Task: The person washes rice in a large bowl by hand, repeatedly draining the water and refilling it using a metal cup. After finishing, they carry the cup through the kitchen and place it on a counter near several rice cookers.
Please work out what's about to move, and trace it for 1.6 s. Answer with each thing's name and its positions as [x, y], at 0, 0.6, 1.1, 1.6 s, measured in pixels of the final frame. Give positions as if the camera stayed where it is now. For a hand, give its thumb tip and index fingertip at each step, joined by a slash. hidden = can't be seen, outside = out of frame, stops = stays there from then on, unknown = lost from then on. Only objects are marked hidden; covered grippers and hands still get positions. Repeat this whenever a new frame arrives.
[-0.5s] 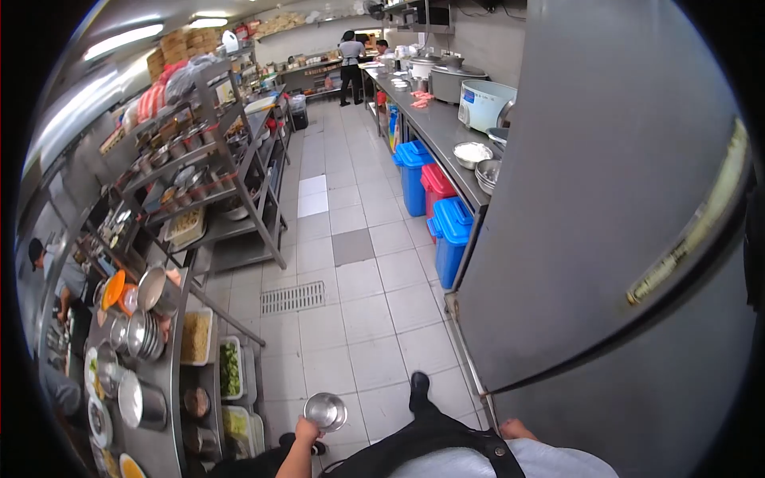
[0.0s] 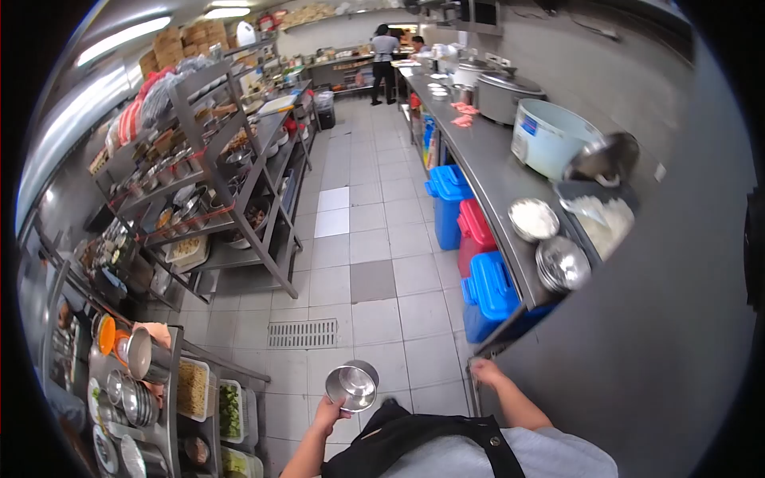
stainless steel cup: [353, 386] [397, 206] [420, 158] [444, 170]
left hand: [344, 398]/[343, 393] [384, 209]/[388, 209] [346, 188]/[344, 188] [316, 193]/[313, 195]
right hand: [470, 372]/[474, 371] [423, 189]/[402, 196] [427, 151]/[426, 160] [442, 164]/[457, 171]

